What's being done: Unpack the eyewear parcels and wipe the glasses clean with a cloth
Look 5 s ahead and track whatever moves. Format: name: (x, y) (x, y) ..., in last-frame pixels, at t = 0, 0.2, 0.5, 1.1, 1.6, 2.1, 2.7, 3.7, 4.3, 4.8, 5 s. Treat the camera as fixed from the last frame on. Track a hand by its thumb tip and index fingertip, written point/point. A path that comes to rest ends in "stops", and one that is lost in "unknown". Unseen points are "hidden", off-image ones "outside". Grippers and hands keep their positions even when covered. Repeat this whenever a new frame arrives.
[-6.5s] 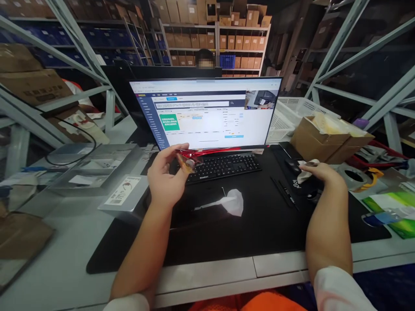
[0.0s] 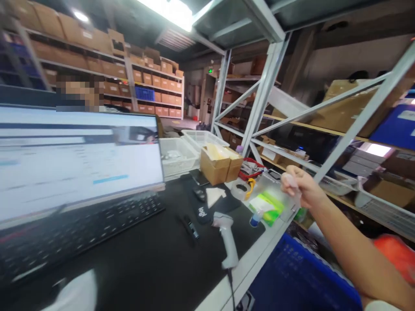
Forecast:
narrow white protective sleeve: (293, 187) (220, 222) (85, 246) (95, 229) (16, 266) (71, 233) (107, 211) (99, 233) (107, 231) (101, 243) (101, 240)
right hand: (286, 180)/(290, 179) (206, 213)/(205, 205) (60, 235)/(90, 231) (83, 209)/(94, 220) outside (54, 233)/(73, 217) (114, 198)/(131, 190) (87, 228)/(87, 203) (92, 233)/(90, 214) (82, 239)/(100, 233) (85, 234)/(99, 234)

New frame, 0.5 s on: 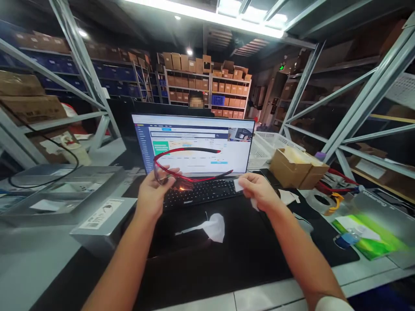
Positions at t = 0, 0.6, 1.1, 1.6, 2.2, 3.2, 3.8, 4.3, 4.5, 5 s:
red-framed sunglasses: (174, 172) (187, 175) (211, 189) (192, 183) (204, 189) (182, 179) (188, 181) (182, 183) (181, 183) (185, 183)
narrow white protective sleeve: (245, 191) (242, 185) (215, 190) (230, 183) (246, 177) (245, 188) (243, 189) (243, 194) (243, 192) (248, 203)
left hand: (177, 176)/(170, 168) (191, 182)/(194, 176) (213, 196)/(216, 191) (187, 184)/(189, 178) (200, 190)/(201, 182) (178, 185)/(173, 171) (181, 186)/(178, 172) (179, 187)/(175, 172) (178, 189)/(174, 172) (181, 190)/(177, 176)
right hand: (240, 181)/(242, 185) (241, 172)/(238, 180) (212, 192)/(208, 191) (228, 180)/(228, 175) (254, 170)/(258, 168) (239, 183)/(239, 169) (238, 187)/(235, 176) (237, 188)/(239, 188) stops

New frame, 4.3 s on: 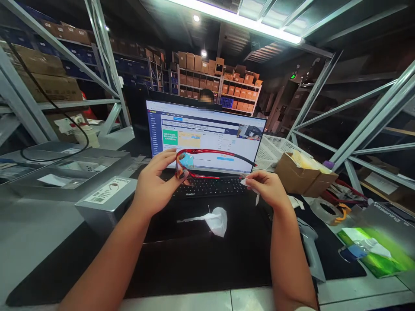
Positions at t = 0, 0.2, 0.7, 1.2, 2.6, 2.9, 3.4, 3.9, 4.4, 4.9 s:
red-framed sunglasses: (191, 167) (190, 167) (193, 168) (194, 168) (205, 184) (202, 166) (213, 179) (202, 167) (175, 152) (170, 151)
narrow white protective sleeve: (250, 187) (250, 186) (255, 197) (253, 192) (252, 213) (253, 183) (220, 180) (204, 163) (179, 151) (173, 148)
translucent white bag: (216, 221) (216, 221) (216, 221) (216, 221) (216, 221) (216, 221) (216, 221) (216, 221) (209, 228) (234, 209)
left hand: (187, 170)/(185, 155) (187, 171)/(184, 155) (190, 173)/(187, 159) (189, 173)/(187, 158) (199, 186)/(199, 169) (205, 175)/(204, 166) (213, 183)/(212, 172) (200, 170)/(197, 164) (175, 159)/(176, 156) (169, 156)/(169, 151)
right hand: (245, 181)/(246, 182) (246, 179)/(246, 182) (244, 181)/(246, 183) (245, 182)/(248, 184) (236, 190)/(242, 190) (226, 179)/(229, 182) (229, 185)/(226, 181) (226, 184)/(216, 177) (218, 219)/(204, 217) unknown

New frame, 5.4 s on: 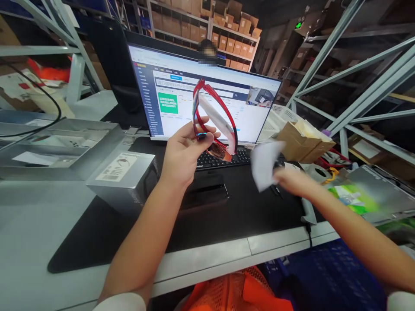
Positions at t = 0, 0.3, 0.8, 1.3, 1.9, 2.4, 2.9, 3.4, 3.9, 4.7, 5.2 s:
red-framed sunglasses: (214, 123) (251, 147) (246, 164) (238, 152) (246, 163) (245, 157) (261, 171) (254, 156) (250, 162) hidden hidden
narrow white protective sleeve: (218, 118) (254, 146) hidden hidden hidden hidden hidden hidden hidden hidden hidden
translucent white bag: (265, 164) (260, 177) (275, 191) (252, 153) (237, 142) (253, 160) (266, 177) (260, 162) (255, 174) (248, 167) (253, 178)
left hand: (218, 135)/(209, 125) (252, 156)/(245, 148) (253, 177)/(246, 154) (249, 158)/(232, 145) (246, 162)/(239, 154) (244, 160)/(237, 148) (259, 179)/(254, 159) (247, 170)/(253, 163) (248, 169)/(244, 166) (233, 156)/(230, 163) (249, 164)/(248, 165)
right hand: (279, 165)/(276, 164) (277, 168)/(287, 178) (258, 169)/(265, 181) (252, 155)/(253, 166) (245, 161)/(247, 172) (254, 163)/(252, 178) (258, 164)/(259, 172) (258, 146)/(255, 150) (224, 159)/(239, 171) (252, 152)/(252, 165) (236, 166)/(232, 170)

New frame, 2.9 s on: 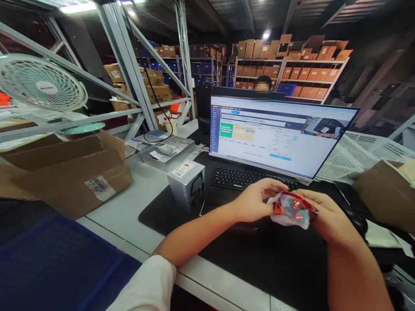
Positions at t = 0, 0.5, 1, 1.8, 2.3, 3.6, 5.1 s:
red-framed sunglasses: (293, 207) (288, 188) (284, 194) hidden hidden hidden hidden
translucent white bag: (290, 214) (286, 195) (284, 205) (271, 197) (272, 210) (280, 260) hidden
left hand: (288, 216)/(288, 192) (275, 200)/(284, 195) (280, 200)/(278, 196) (264, 181)/(262, 188) (278, 194)/(279, 196) (228, 218)/(228, 201) unknown
right hand: (289, 198)/(292, 209) (297, 178)/(293, 182) (253, 182)/(269, 199) (287, 183)/(287, 198) (264, 192)/(262, 196) (245, 219)/(256, 234) unknown

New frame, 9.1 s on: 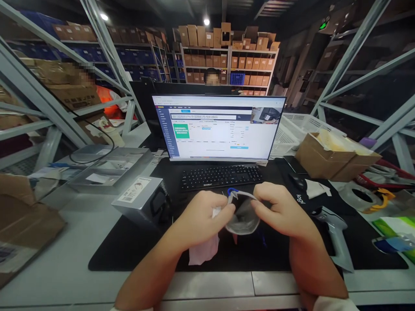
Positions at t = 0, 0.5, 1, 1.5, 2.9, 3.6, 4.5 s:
translucent white bag: (204, 246) (201, 261) (210, 247) (208, 208) (207, 196) (232, 191) (229, 181)
gray drawstring pouch: (243, 213) (250, 251) (254, 230) (244, 220) (222, 191) (249, 210) (241, 195)
left hand: (232, 204)/(213, 219) (229, 242)/(213, 255) (227, 213)/(210, 233) (153, 192)/(170, 217) (177, 161)/(187, 182) (221, 174)/(237, 177) (216, 169)/(223, 170)
right hand: (254, 201)/(266, 211) (270, 236)/(285, 248) (266, 211)/(289, 223) (241, 200)/(254, 213) (218, 205)/(217, 195) (243, 177)/(239, 182) (249, 179)/(247, 183)

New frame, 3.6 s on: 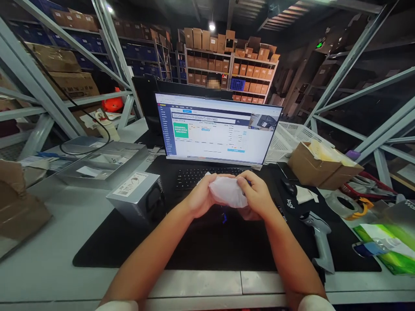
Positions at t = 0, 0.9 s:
translucent white bag: (228, 191) (225, 181)
gray drawstring pouch: (243, 210) (236, 196)
left hand: (218, 174)/(233, 178) (214, 169)/(220, 171)

